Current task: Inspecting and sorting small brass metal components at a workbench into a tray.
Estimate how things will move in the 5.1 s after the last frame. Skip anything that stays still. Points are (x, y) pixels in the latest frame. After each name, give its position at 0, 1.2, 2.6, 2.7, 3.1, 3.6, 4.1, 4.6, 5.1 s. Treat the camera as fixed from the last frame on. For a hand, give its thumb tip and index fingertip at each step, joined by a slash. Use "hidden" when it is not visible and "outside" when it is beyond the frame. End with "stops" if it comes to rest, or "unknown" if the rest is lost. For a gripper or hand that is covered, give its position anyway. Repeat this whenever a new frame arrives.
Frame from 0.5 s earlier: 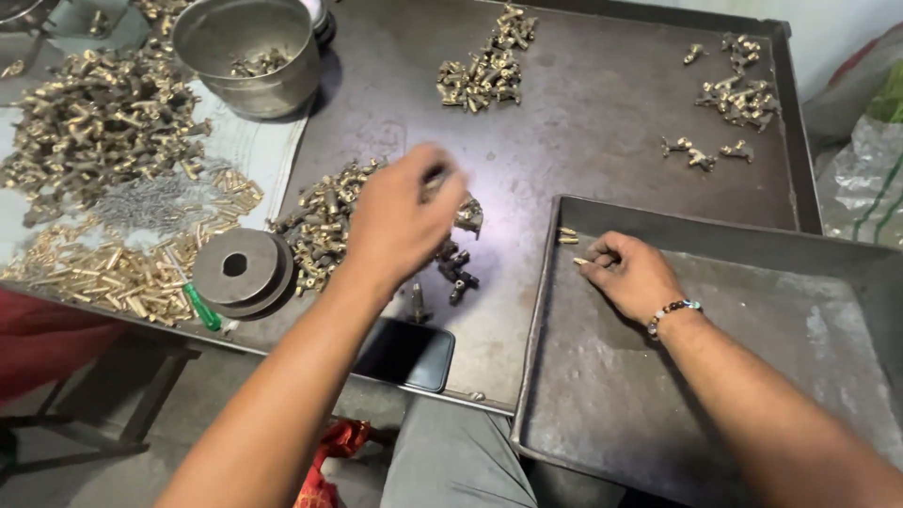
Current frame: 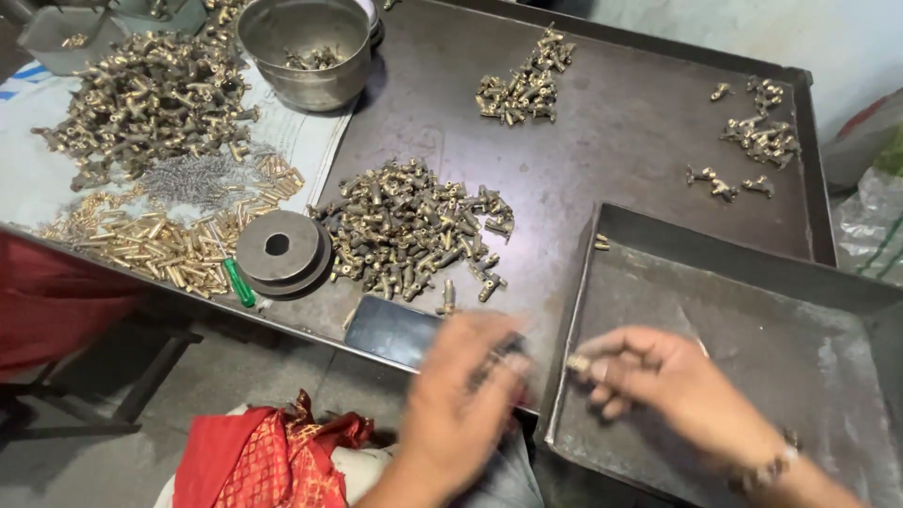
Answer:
small brass pin: (578, 364) (642, 376) (589, 284) (590, 288) hidden hidden hidden hidden hidden
dark metal valve component: (494, 360) (458, 323) (522, 380) (521, 380) (528, 382) (525, 379) (517, 384) (519, 385) (514, 380)
left hand: (515, 363)/(522, 319) (483, 317)/(478, 288) (539, 371)/(532, 367) (540, 371)/(533, 367) (543, 372)/(536, 370) (541, 372)/(535, 367) stops
right hand: (600, 369)/(581, 360) (667, 375)/(644, 370) (590, 296)/(610, 283) (596, 301)/(608, 294) (592, 292)/(611, 289) (607, 277)/(614, 272) (478, 202)/(476, 191) (501, 183)/(496, 167) (655, 407)/(632, 363)

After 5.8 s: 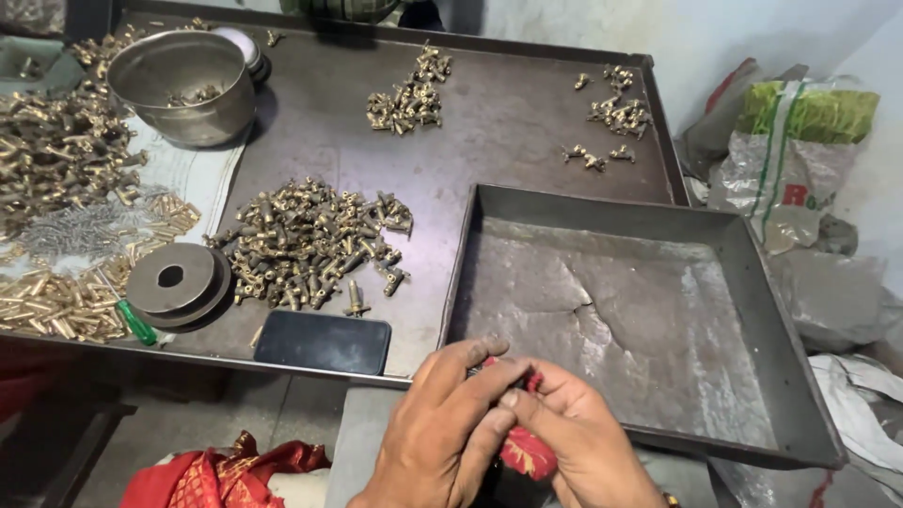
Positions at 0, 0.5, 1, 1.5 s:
small red patterned cloth: (525, 440) (517, 420) (548, 429) (573, 413)
left hand: (507, 407)/(516, 364) (483, 390)/(473, 393) (510, 416)/(499, 400) (510, 418)/(509, 396)
right hand: (514, 394)/(492, 373) (498, 431)/(492, 415) (520, 441)/(530, 402) (539, 410)/(547, 409)

